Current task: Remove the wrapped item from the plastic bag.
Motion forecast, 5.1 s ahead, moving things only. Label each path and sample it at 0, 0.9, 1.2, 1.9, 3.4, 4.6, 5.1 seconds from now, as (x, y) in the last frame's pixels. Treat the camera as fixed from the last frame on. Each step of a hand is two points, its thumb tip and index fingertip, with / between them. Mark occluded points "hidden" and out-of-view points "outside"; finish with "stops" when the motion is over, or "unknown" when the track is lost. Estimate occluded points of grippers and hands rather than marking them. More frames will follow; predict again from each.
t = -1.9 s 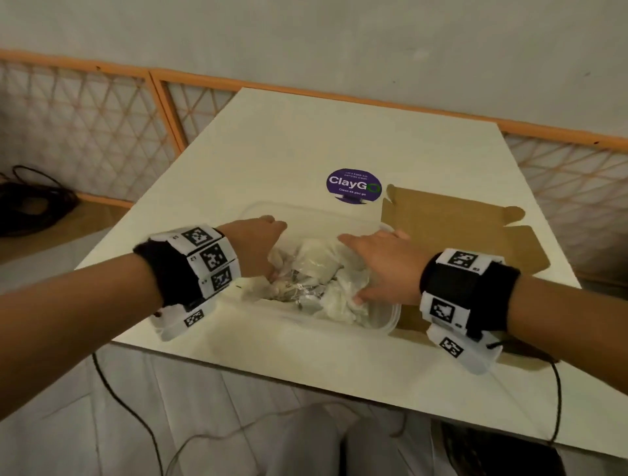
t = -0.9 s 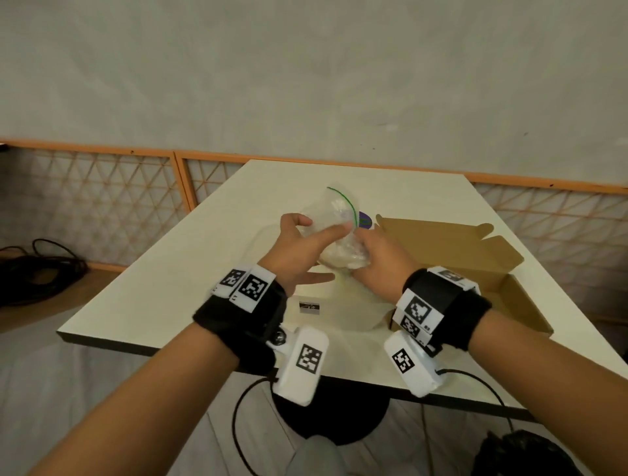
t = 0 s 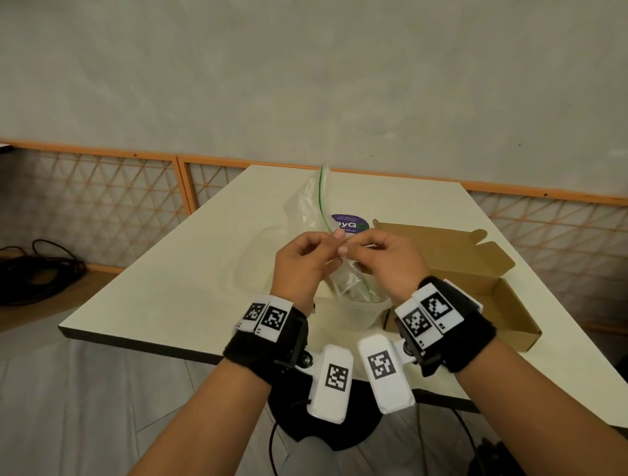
clear zip bag of tea bags: (332, 240) (343, 249) (353, 253) (352, 258) (345, 247) (332, 234) (334, 254)
bunch of crumpled tea bags: hidden hidden hidden hidden (335, 242) (319, 222) (341, 225)
left hand: (341, 233)/(338, 244) (329, 220)/(323, 229) (315, 217)/(316, 234) (326, 238)/(321, 251) (312, 224)/(317, 237) (306, 225)/(310, 238) (309, 242)/(318, 248)
right hand: (338, 246)/(340, 247) (364, 219)/(362, 211) (363, 194)/(377, 223) (379, 238)/(374, 234) (365, 221)/(351, 235) (362, 195)/(371, 185) (325, 232)/(329, 232)

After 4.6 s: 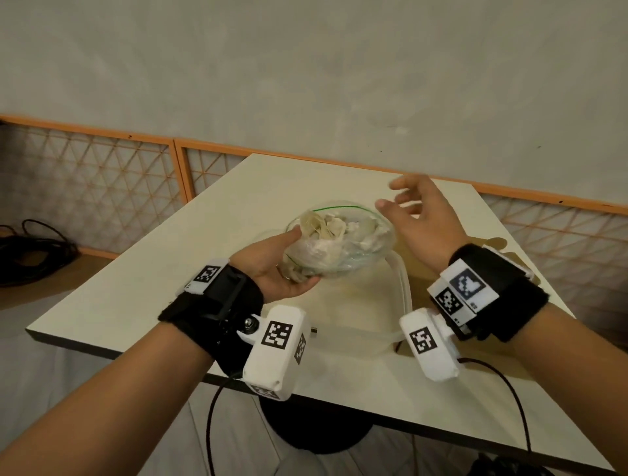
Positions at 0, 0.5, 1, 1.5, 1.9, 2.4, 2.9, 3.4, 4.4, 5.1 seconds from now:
clear zip bag of tea bags: (339, 241) (340, 264) (349, 273) (355, 278) (356, 286) (342, 286) (344, 288) (346, 291) (346, 291) (352, 281)
bunch of crumpled tea bags: (325, 227) (349, 231) (351, 246) (354, 241) (353, 253) (332, 255) (344, 244) (328, 235) (300, 229) (257, 198)
left hand: (309, 230)/(313, 244) (312, 248)/(321, 255) (331, 277)/(326, 258) (330, 243)/(332, 253) (319, 253)/(307, 241) (324, 274)/(315, 234) (327, 245)/(322, 232) (333, 245)/(336, 224) (322, 219)/(332, 216) (268, 193)/(278, 187)
right hand: (376, 200)/(386, 188) (331, 239)/(334, 238) (331, 263)/(332, 243) (330, 258)/(336, 239) (339, 266)/(340, 246) (334, 267)/(329, 232) (344, 225)/(342, 223) (351, 228)/(339, 215) (325, 224)/(313, 210) (358, 254)/(355, 239)

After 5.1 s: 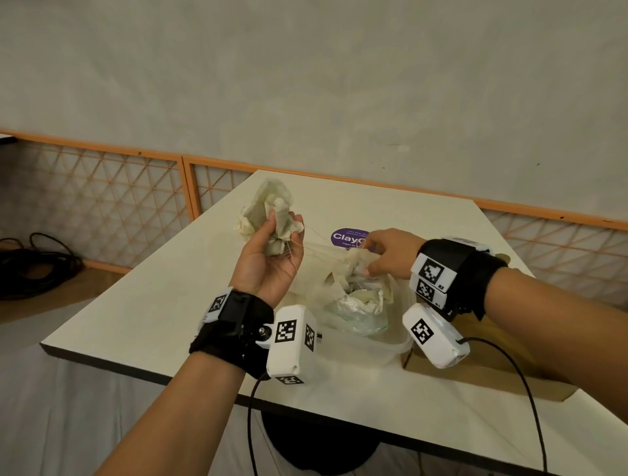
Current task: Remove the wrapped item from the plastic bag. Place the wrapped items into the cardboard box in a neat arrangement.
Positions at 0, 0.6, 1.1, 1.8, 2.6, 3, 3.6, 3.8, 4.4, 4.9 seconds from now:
clear zip bag of tea bags: (360, 296) (405, 296) stops
bunch of crumpled tea bags: (269, 216) (222, 196) (266, 170) (322, 248) (408, 319) (432, 331) (432, 319) (432, 322) (403, 307) (401, 335)
white tea bag with string: hidden hidden hidden (459, 348) (516, 368) (487, 372) (520, 366) (492, 357) (496, 368) (484, 361)
left hand: (280, 211)/(288, 205) (233, 194)/(243, 184) (276, 168)/(288, 157) (349, 254)/(333, 239) (443, 333)/(425, 309) (466, 344)/(453, 320) (460, 334)/(443, 302) (473, 337)/(460, 311) (424, 312)/(415, 292) (418, 337)/(422, 330)
right hand: (365, 270)/(362, 255) (331, 276)/(323, 281) (295, 263)/(299, 273) (460, 355)/(466, 363) (529, 367)/(513, 353) (501, 377)/(498, 362) (524, 353)/(517, 343) (499, 342)/(498, 335) (498, 354)/(494, 352) (487, 353)/(488, 350)

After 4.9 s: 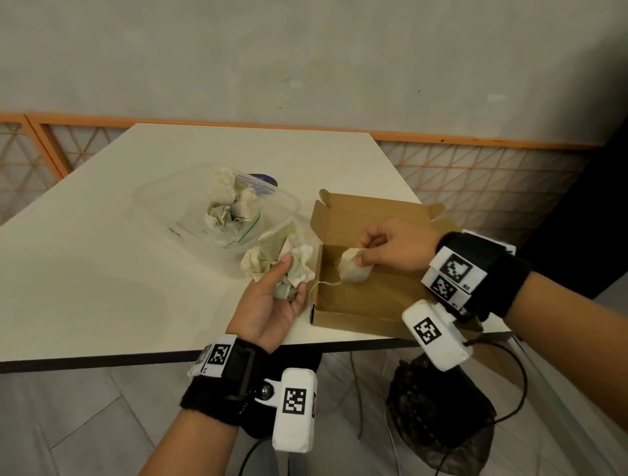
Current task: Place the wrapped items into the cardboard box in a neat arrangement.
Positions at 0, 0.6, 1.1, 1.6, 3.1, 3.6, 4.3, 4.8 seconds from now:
bunch of crumpled tea bags: (279, 259) (286, 263) (286, 262) (286, 263) (326, 241) (318, 207) (289, 227) (280, 258)
white tea bag with string: (353, 265) (394, 247) (355, 259) (355, 273) (374, 228) (393, 258) (385, 244) (347, 267)
left hand: (292, 257)/(299, 251) (296, 261)/(301, 249) (300, 259)/(300, 248) (295, 262)/(300, 248) (336, 243)/(345, 234) (331, 206)/(337, 205) (302, 227)/(303, 217) (291, 255)/(295, 244)
right hand: (355, 258)/(355, 256) (386, 236)/(391, 236) (354, 248)/(355, 244) (347, 265)/(358, 255) (373, 218)/(375, 218) (392, 254)/(393, 254) (384, 239)/(383, 238) (347, 262)/(349, 257)

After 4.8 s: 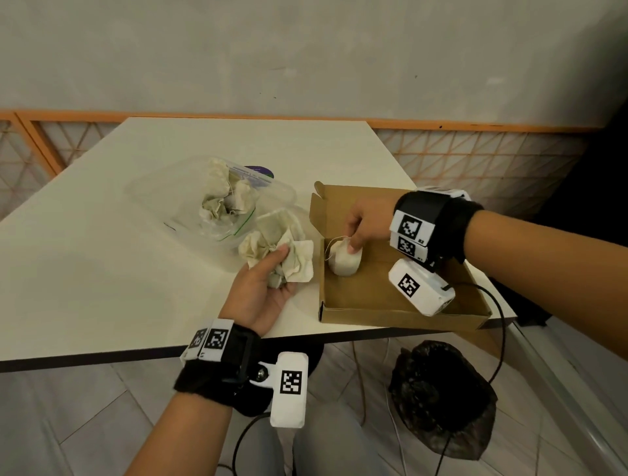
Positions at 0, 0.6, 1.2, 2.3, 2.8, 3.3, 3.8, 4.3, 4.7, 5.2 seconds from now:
bunch of crumpled tea bags: (277, 249) (278, 250) (277, 250) (276, 251) (276, 251) (276, 252) (271, 255) (274, 258) (269, 258) (264, 259)
white tea bag with string: (344, 257) (336, 264) (334, 263) (331, 256) stops
square greenish tea bag: hidden hidden hidden hidden hidden (274, 232) (304, 243) (302, 223) (308, 275) (302, 252)
left hand: (287, 246)/(291, 235) (288, 248)/(294, 234) (287, 249)/(293, 234) (282, 249)/(291, 241) (283, 250)/(293, 240) (289, 250)/(304, 238) (292, 260)/(292, 252) (293, 257)/(303, 249) (283, 241)/(304, 242) (283, 247)/(294, 241)
right hand: (345, 252)/(347, 246) (338, 255)/(340, 247) (342, 255)/(342, 250) (360, 278)/(347, 264) (357, 265)/(347, 245) (289, 258)/(294, 242) (318, 223)/(310, 220) (306, 199)/(303, 199) (297, 250)/(295, 253) (310, 243)/(310, 239)

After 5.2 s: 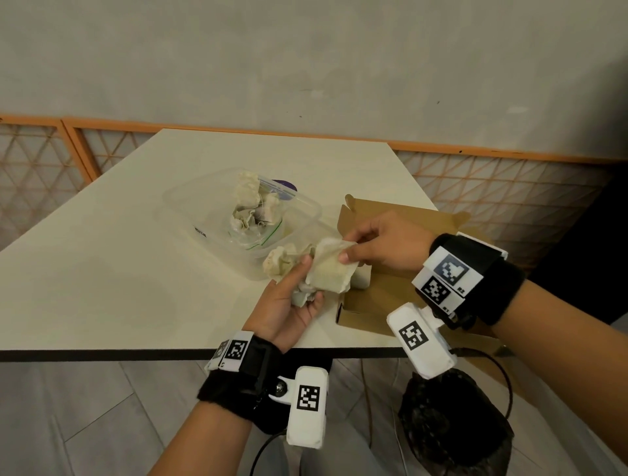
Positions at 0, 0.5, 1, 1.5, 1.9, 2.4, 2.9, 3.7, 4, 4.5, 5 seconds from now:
bunch of crumpled tea bags: (290, 270) (295, 273) (298, 271) (299, 271) (304, 272) (301, 271) (292, 272) (297, 273) stops
square greenish tea bag: (332, 265) (406, 272) (397, 272) (394, 269) (391, 277) stops
white tea bag with string: hidden hidden hidden hidden (317, 275) (355, 241) (320, 264) (322, 273) (352, 261) (429, 292) (429, 281)
left hand: (310, 259)/(320, 254) (315, 267)/(320, 262) (318, 269)/(323, 263) (317, 264)/(323, 262) (308, 260)/(333, 262) (310, 259)/(325, 257) (302, 256)/(320, 253) (324, 274)/(327, 259) (307, 255)/(321, 260) stops
right hand: (337, 257)/(337, 253) (412, 263)/(409, 255) (404, 264)/(398, 254) (396, 259)/(401, 252) (347, 268)/(350, 254) (349, 241)/(349, 243) (326, 264)/(327, 257) (315, 257)/(317, 253) (354, 243)/(356, 239) (425, 280)/(424, 273) (426, 268)/(431, 260)

